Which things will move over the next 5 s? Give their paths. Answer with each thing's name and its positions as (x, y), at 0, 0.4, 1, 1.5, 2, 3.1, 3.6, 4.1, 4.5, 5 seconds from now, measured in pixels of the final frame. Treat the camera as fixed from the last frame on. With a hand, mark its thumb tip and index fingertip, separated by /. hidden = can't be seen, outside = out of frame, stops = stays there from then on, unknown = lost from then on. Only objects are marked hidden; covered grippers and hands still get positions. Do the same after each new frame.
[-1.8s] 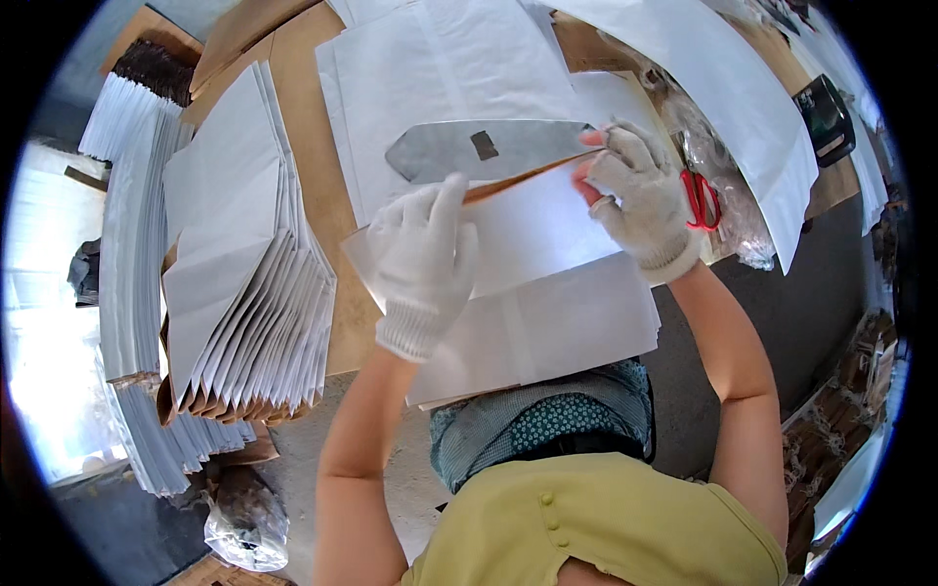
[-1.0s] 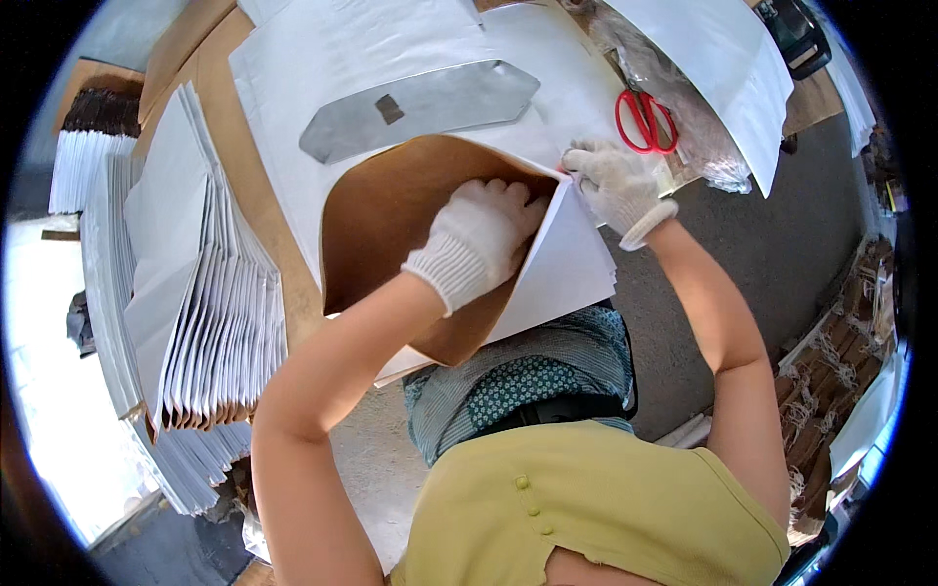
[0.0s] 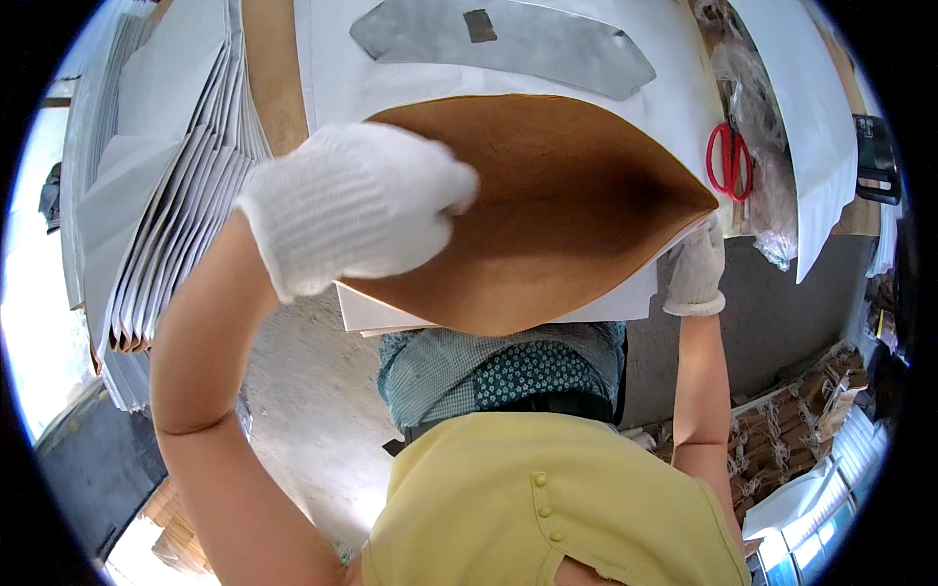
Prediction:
white paper bag with brown lining: (498, 154) (515, 139) (504, 142) (501, 141) (464, 142) (488, 153) (480, 133) (483, 89) (443, 103) (475, 123)
flat metal template plate: (501, 40) (501, 40) (501, 40) (501, 40) (501, 40) (501, 40) (501, 40) (507, 29) (608, 73) (504, 199)
left hand: (423, 210)/(433, 203) (556, 220)/(564, 204) (542, 129)/(522, 128) (515, 112)/(499, 91) (320, 158)/(382, 138) (432, 178)/(390, 126) (480, 198)/(437, 125) (459, 209)/(419, 144) (418, 258)/(391, 207) (386, 257)/(375, 235)
right hand: (694, 211)/(674, 186) (690, 202)/(666, 175) (590, 233)/(603, 178) (554, 212)/(570, 145) (509, 157)/(503, 98) (525, 330)/(505, 319) (556, 197)/(557, 144) (618, 49)/(634, 20) (749, 140)/(752, 116) (631, 181)/(645, 160)

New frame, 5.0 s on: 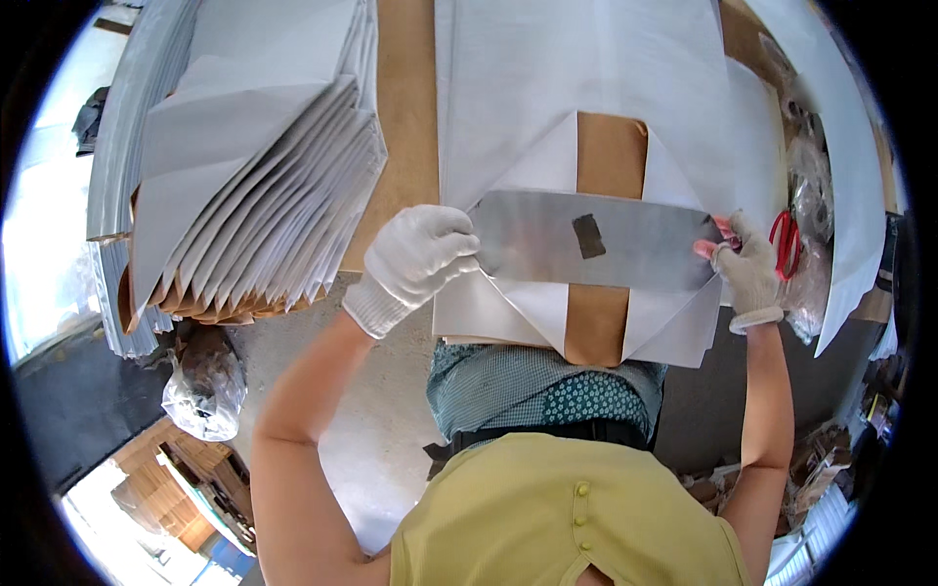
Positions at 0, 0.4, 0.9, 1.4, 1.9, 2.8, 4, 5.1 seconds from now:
white paper bag with brown lining: (586, 161) (591, 171) (596, 181) (587, 170) (590, 172) (583, 105) (275, 53) (245, 41)
flat metal template plate: (594, 237) (588, 242) (588, 243) (594, 201) (649, 273) hidden (625, 57) (625, 57)
left hand: (475, 270)/(471, 247) (489, 283)/(493, 266) (525, 291)/(534, 279) (548, 204)/(525, 151) (548, 239)/(570, 228) (526, 215)/(529, 186) (142, 171)/(146, 175) (424, 200)/(424, 177)
right hand: (702, 244)/(715, 227) (694, 241)/(703, 206) (689, 296)/(694, 265) (670, 255)/(676, 185) (667, 271)/(667, 215) (630, 233)/(624, 198) (736, 189)/(747, 152) unknown

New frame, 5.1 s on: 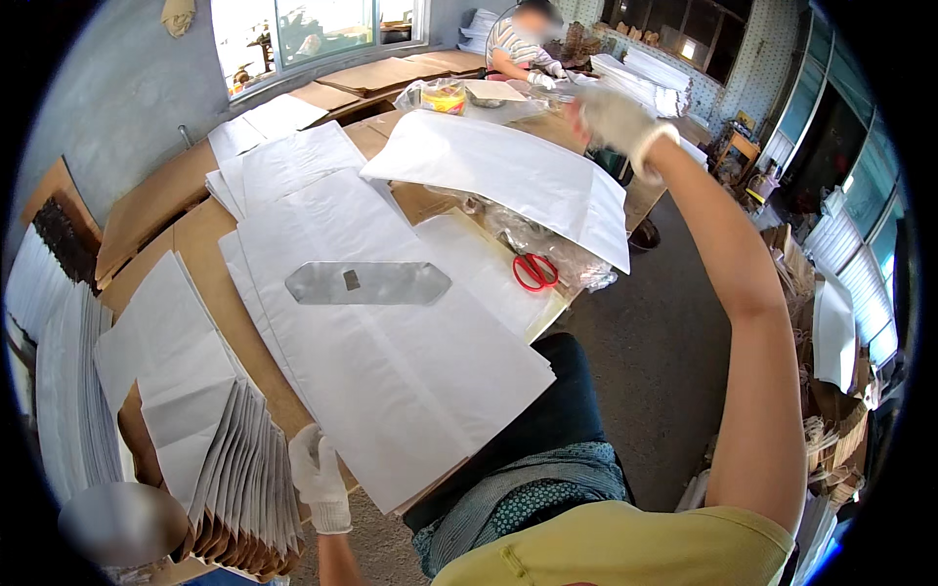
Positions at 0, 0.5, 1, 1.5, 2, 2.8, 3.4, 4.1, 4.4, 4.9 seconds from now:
white paper bag with brown lining: (388, 330) (388, 330) (388, 330) (388, 330) (388, 330) (388, 330) (378, 338) (382, 345) (387, 356) (392, 356)
left hand: (322, 443)/(314, 430) (312, 464)/(304, 457) (302, 469)/(291, 470) (293, 470)/(287, 469) (292, 475)/(285, 474) (323, 446)/(319, 445) (363, 469)/(369, 483) (334, 428)/(331, 443) (350, 447)/(345, 457) (355, 478)/(352, 453)
right hand: (576, 130)/(572, 127) (527, 399)/(517, 361) (545, 412)/(540, 411) (488, 438)/(473, 429) (470, 466)/(455, 460) (535, 421)/(524, 413) (535, 357)/(530, 343) (499, 329)/(494, 313) (533, 341)/(526, 329) (537, 330)/(523, 325)

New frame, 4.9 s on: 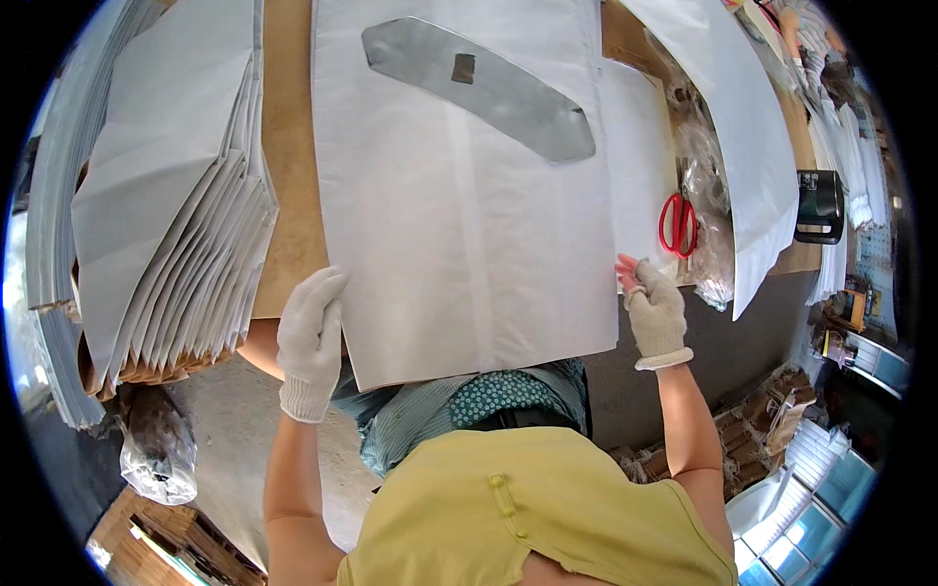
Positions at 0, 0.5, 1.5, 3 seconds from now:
white paper bag with brown lining: (466, 183) (455, 181) (455, 140) (459, 155)
left hand: (330, 305)/(342, 278) (346, 308)/(353, 290) (375, 205)/(363, 174) (425, 236)/(412, 192)
right hand: (631, 280)/(623, 258) (620, 289)/(607, 273) (607, 181)/(606, 173) (610, 188)/(614, 180)

